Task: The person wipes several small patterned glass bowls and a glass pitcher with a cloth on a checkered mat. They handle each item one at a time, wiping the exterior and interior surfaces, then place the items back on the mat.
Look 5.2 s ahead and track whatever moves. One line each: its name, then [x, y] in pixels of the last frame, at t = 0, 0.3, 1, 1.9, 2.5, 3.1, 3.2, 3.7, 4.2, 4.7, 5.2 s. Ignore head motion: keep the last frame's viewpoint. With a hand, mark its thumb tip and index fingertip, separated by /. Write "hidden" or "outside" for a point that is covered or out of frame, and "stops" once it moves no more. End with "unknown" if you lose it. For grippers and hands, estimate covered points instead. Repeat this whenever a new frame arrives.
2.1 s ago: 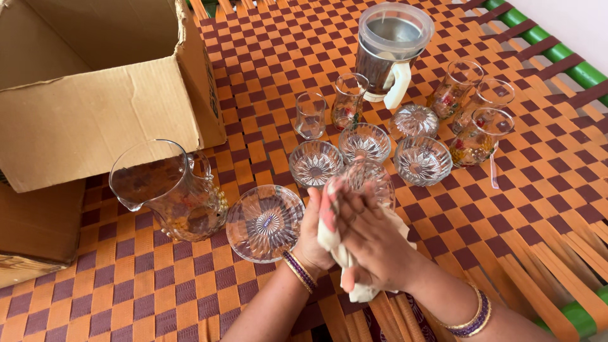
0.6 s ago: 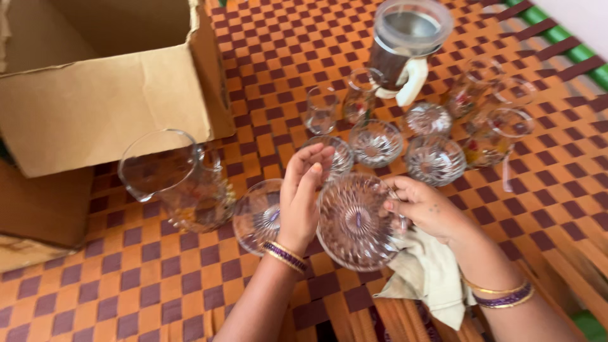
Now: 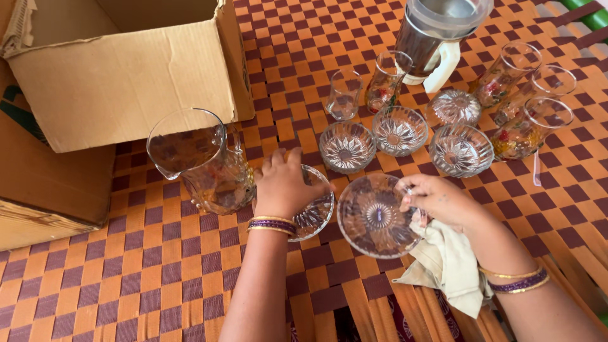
clear cut-glass plate: [379, 216] [382, 203] [386, 198] stops
clear cut-glass plate: [298, 203] [291, 204] [288, 206] [291, 205] [347, 178] [393, 190] [397, 183] [399, 197] [385, 183] [420, 188] [393, 162]
cream cloth with pink print: [445, 263] [445, 260] [449, 256] [438, 231] [423, 221] [406, 222] [396, 207] [405, 215] [405, 212] [417, 209] [396, 202]
left hand: [331, 189]/[294, 148] [324, 245]/[311, 163] [315, 249]/[315, 168] [315, 245]/[310, 163] [340, 239]/[336, 121] [344, 179]/[402, 166] [333, 169]/[409, 178] [362, 182]/[422, 170] [328, 177]/[392, 150] [371, 197]/[405, 148] [310, 173]/[389, 143]
right hand: [405, 200]/[397, 191] [410, 192]/[404, 180] [434, 233]/[439, 185] [440, 197]/[436, 179] [443, 190]/[445, 187] [416, 210]/[421, 200] [372, 237]/[363, 221] [400, 216]/[393, 173] [396, 193]/[396, 149] [405, 220]/[402, 163] [355, 248]/[381, 171]

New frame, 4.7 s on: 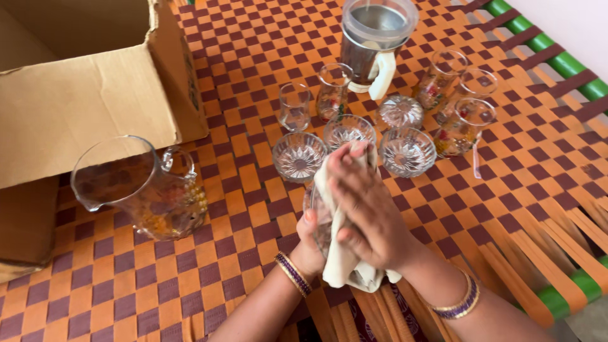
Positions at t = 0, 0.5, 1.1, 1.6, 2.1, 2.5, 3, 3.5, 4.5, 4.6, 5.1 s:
clear cut-glass plate: [328, 209] [297, 186] [353, 184] [341, 183] [324, 176] [320, 179] [355, 194] stops
cream cloth with pink print: [346, 223] [332, 217] [373, 227] [400, 201] [348, 202] [340, 257] [354, 257] stops
left hand: [307, 215]/[343, 162] [247, 197]/[327, 159] [301, 187]/[338, 160] [281, 176]/[332, 151] [270, 178]/[311, 151] [254, 177]/[311, 146] [340, 205]/[332, 167] [343, 201]/[314, 163] [338, 199]/[317, 170] [337, 198]/[316, 168] [341, 201]/[317, 173]
right hand: [342, 233]/[332, 179] [302, 265]/[315, 189] [391, 170]/[385, 160] [434, 146]/[446, 143] [304, 274]/[305, 199] [333, 234]/[359, 224] [382, 184]/[386, 154] [379, 187]/[388, 163] [377, 191]/[388, 166] stops

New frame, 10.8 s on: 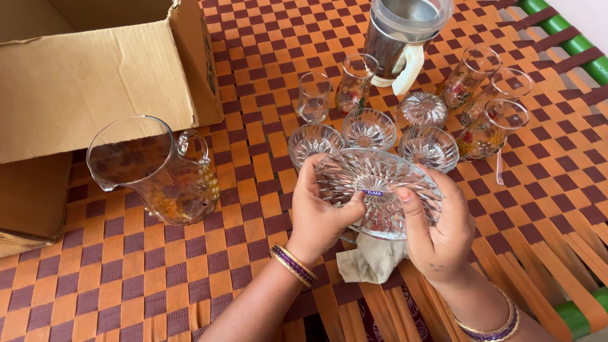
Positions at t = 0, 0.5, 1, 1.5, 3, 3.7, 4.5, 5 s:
clear cut-glass plate: [377, 194] [377, 193] [376, 193] [376, 194] [376, 195] [375, 195] [380, 192] [388, 174]
left hand: [363, 195]/[340, 160] [364, 194]/[340, 161] [360, 193]/[338, 161] [365, 196]/[338, 159] [363, 196]/[331, 162] [361, 197]/[331, 166] [361, 195]/[338, 160] [285, 158]/[292, 150]
right hand: [407, 194]/[423, 168] [407, 192]/[423, 168] [406, 193]/[422, 167] [407, 194]/[422, 168] [408, 195]/[424, 170] [405, 196]/[422, 170] [414, 194]/[430, 168] [420, 166]/[428, 144]

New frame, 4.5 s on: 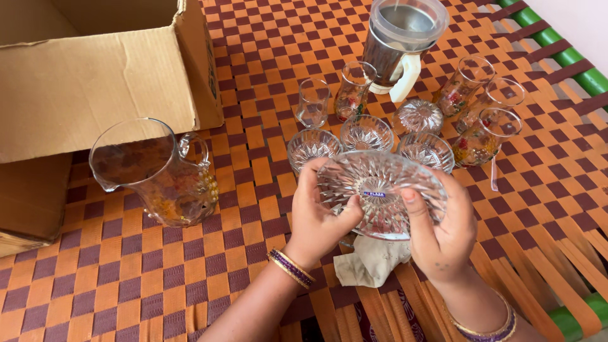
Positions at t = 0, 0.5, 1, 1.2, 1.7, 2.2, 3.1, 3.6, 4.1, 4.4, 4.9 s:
clear cut-glass plate: [378, 195] [386, 177] [384, 178] [379, 176] [326, 164] [335, 174] [356, 196] [329, 168] [367, 186] [377, 195] [363, 198]
cream cloth with pink print: [373, 257] [373, 257] [373, 257] [373, 257] [368, 249] [425, 191] [388, 203] [358, 223] [411, 236] [415, 228] [406, 221]
left hand: [360, 197]/[338, 163] [285, 160]/[292, 152] [307, 159]/[283, 139] [304, 157]/[345, 141] [260, 157]/[305, 124] [284, 163]/[319, 133] [344, 192]/[363, 161] [269, 165]/[306, 131] [351, 201]/[362, 187] [349, 202]/[381, 194] [324, 189]/[363, 174]
right hand: [411, 197]/[427, 172] [417, 171]/[425, 148] [415, 172]/[423, 151] [415, 172]/[418, 149] [372, 254]/[387, 177] [473, 183]/[503, 181] [357, 209]/[383, 157] [334, 241]/[341, 188] [413, 187]/[430, 163] [398, 191]/[419, 155] [392, 199]/[401, 157]

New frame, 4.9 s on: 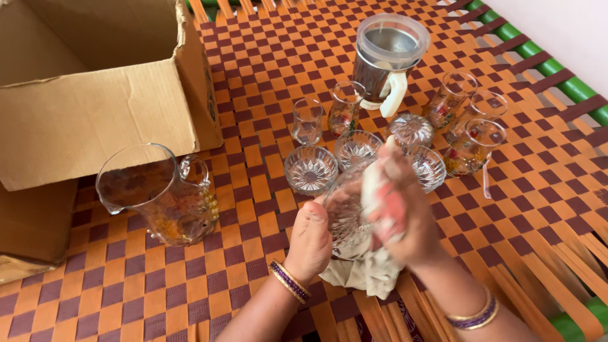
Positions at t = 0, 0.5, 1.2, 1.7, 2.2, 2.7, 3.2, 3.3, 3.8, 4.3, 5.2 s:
clear cut-glass plate: [353, 209] [365, 208] [359, 214] [355, 214] [355, 215] [349, 216] [346, 215] [347, 216] [349, 217] [349, 216] [375, 214]
cream cloth with pink print: [380, 226] [398, 236] [395, 239] [389, 242] [390, 242] [382, 247] [376, 247] [377, 247] [378, 247] [378, 248] [399, 238]
left hand: [316, 202]/[353, 187] [324, 194]/[337, 185] [337, 198]/[330, 197] [320, 189]/[323, 200] [335, 202]/[328, 206] [320, 186]/[320, 205] [329, 194]/[320, 205] [328, 194]/[321, 208] [346, 204]/[328, 210] [340, 198]/[336, 198] [363, 223]/[359, 213]
right hand: [380, 209]/[385, 170] [413, 187]/[420, 166] [404, 201]/[414, 189] [396, 206]/[407, 191] [398, 203]/[408, 189] [386, 209]/[397, 198] [376, 213]/[389, 193] [376, 212]/[388, 191] [378, 213]/[390, 191] [377, 214]/[386, 189] [417, 182]/[413, 171]

